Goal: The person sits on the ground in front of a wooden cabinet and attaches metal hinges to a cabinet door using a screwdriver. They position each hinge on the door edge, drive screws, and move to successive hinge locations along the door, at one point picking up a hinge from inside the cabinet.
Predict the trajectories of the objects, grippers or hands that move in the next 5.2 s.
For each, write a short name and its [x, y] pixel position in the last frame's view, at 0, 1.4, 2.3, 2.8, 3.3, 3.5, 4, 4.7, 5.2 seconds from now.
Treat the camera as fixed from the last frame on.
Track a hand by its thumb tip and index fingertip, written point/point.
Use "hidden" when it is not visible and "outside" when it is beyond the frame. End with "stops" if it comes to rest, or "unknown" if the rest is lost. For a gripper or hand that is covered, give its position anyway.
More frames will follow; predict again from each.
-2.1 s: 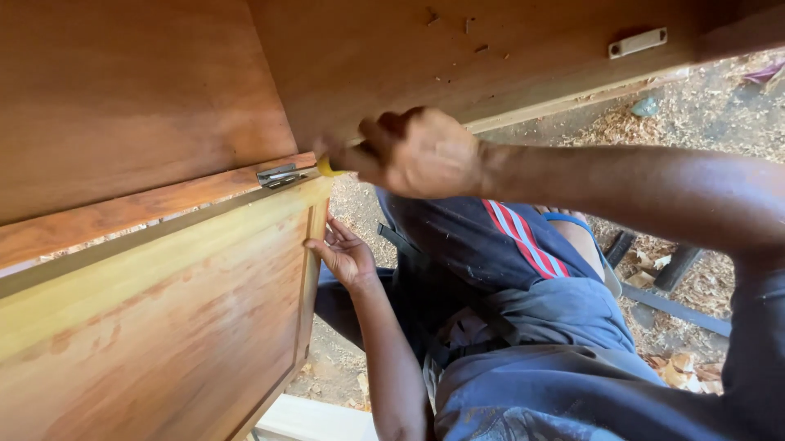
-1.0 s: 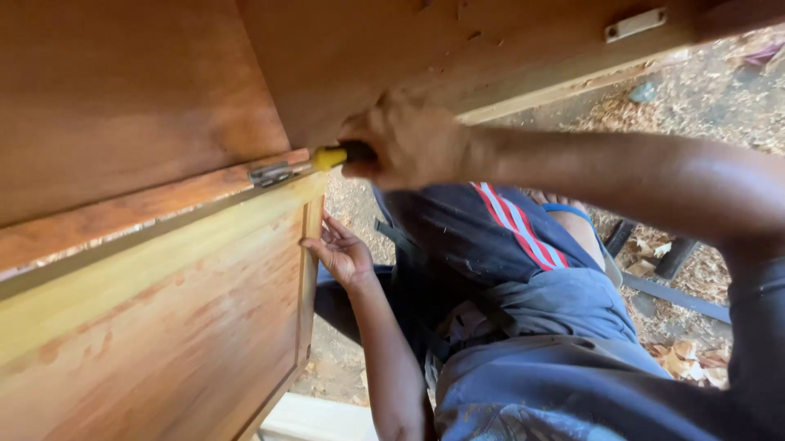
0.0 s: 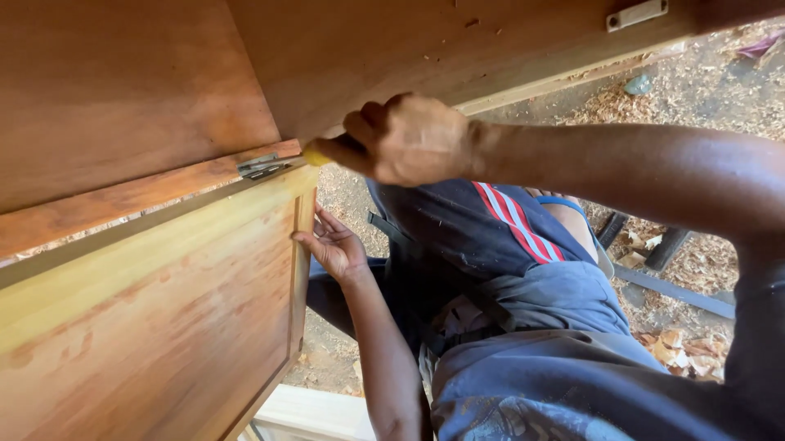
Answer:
yellow and black screwdriver: [319, 153] [321, 147] [354, 108] [315, 146] [296, 158] [299, 152] [341, 134] outside outside
wooden cabinet door: [159, 318] [159, 318] [149, 326] [150, 327] [147, 331] [146, 329] [174, 288] [248, 200] [280, 192]
left hand: [295, 237]/[301, 209] [296, 237]/[301, 209] [290, 264]/[294, 233] [291, 259]/[295, 232] [292, 259]/[296, 232] [293, 259]/[296, 231] [298, 252]/[304, 224] [287, 254]/[296, 212] [316, 253]/[325, 217]
right hand: [362, 167]/[322, 136] [352, 167]/[317, 129] [389, 124]/[374, 84] [352, 163]/[325, 132] [357, 170]/[308, 156] [362, 163]/[308, 148] [377, 133]/[350, 100] [636, 112]/[668, 112] [703, 115]/[729, 97]

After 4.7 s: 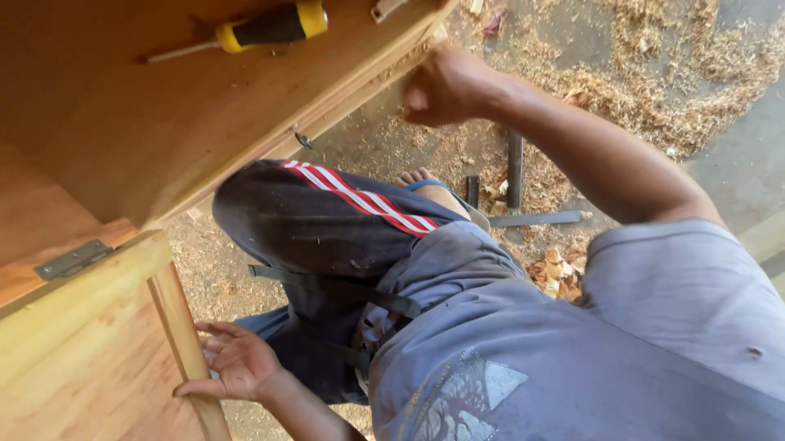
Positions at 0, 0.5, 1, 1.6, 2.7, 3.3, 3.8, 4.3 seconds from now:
dark metal chisel: hidden hidden hidden hidden outside outside outside [241, 222]
wooden cabinet door: [92, 361] [131, 332] hidden hidden hidden [3, 289] stops
left hand: [182, 387]/[177, 339] [218, 367]/[215, 325] [375, 232]/[367, 227] outside outside outside outside [268, 323]/[261, 318]
right hand: [412, 112]/[432, 103] [465, 93]/[474, 74] [486, 73]/[502, 50] [421, 63]/[437, 28] [335, 146]/[335, 101] [385, 198]/[383, 153] [333, 209]/[319, 167] [234, 354]/[161, 65]

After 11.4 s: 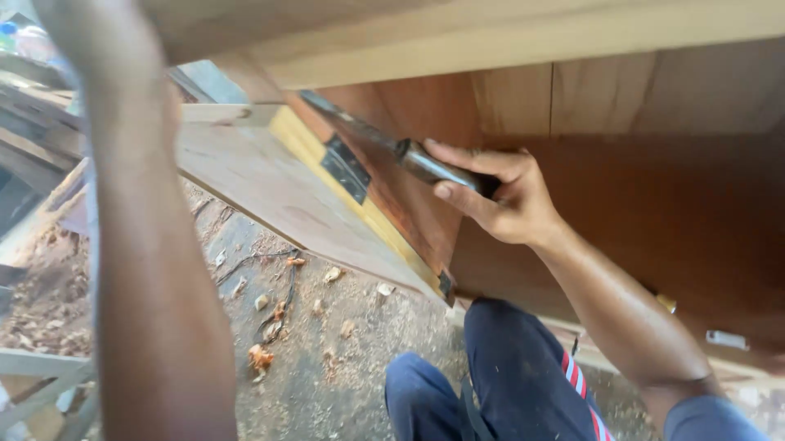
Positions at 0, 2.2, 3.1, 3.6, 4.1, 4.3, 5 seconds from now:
yellow and black screwdriver: [664, 303] [664, 303] [609, 273] [538, 286] [514, 298] [508, 288] [504, 284]
dark metal chisel: [405, 152] [660, 228] [668, 242] stops
small metal screw: hidden hidden hidden [482, 290] [442, 301] [443, 302] [445, 314]
right hand: [444, 190]/[436, 148] [651, 245]/[660, 220] [656, 327]/[660, 303] [559, 357]/[558, 330] [521, 359]/[522, 334] [518, 350]/[515, 328] [529, 354]/[524, 329]

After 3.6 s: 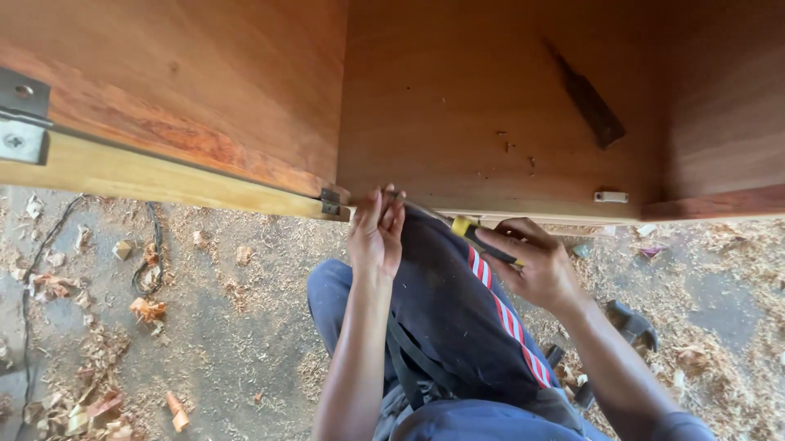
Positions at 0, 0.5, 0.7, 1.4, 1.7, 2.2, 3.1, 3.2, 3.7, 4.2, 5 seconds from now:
yellow and black screwdriver: [467, 229] [429, 231] [419, 221] [411, 220] [397, 214] [388, 209] [358, 219] [379, 216] [384, 215] [326, 278] [352, 303]
small metal screw: [392, 195] [350, 217] [351, 218] [357, 231] [344, 217] [345, 201] [355, 195] [354, 194] [357, 198] hidden hidden
left hand: [373, 199]/[378, 189] [346, 227]/[350, 222] [344, 226]/[348, 220] [351, 232]/[348, 230] [340, 222]/[345, 216] [341, 203]/[347, 198] [360, 196]/[363, 193] [360, 195]/[364, 191] [366, 195]/[371, 194] [372, 192]/[373, 192] [377, 176]/[386, 174]
right hand: [485, 255]/[481, 228] [445, 265]/[443, 238] [441, 257]/[434, 236] [454, 260]/[445, 235] [437, 250]/[425, 230] [430, 237]/[418, 216] [449, 238]/[448, 206] [455, 228]/[454, 202] [446, 215]/[464, 198] [447, 215]/[440, 194] [456, 207]/[459, 192]

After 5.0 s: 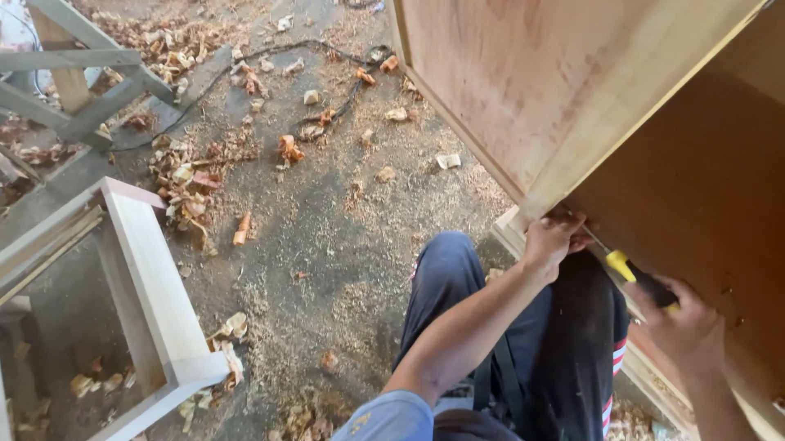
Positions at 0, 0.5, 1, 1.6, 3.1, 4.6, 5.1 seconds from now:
yellow and black screwdriver: [621, 265] [619, 267] [605, 263] [614, 258] [613, 257] [591, 255] [585, 257]
left hand: [580, 215]/[585, 220] [578, 214]/[581, 217] [557, 217]/[562, 219] [572, 211]/[574, 214] [574, 209]/[578, 213] [549, 220]/[550, 223] [555, 211]/[557, 217]
right hand: [633, 291]/[642, 284] [632, 297]/[652, 275] [612, 281]/[618, 280] [621, 279]/[631, 271] [615, 279]/[631, 259] [595, 276]/[607, 259] [595, 280]/[603, 266]

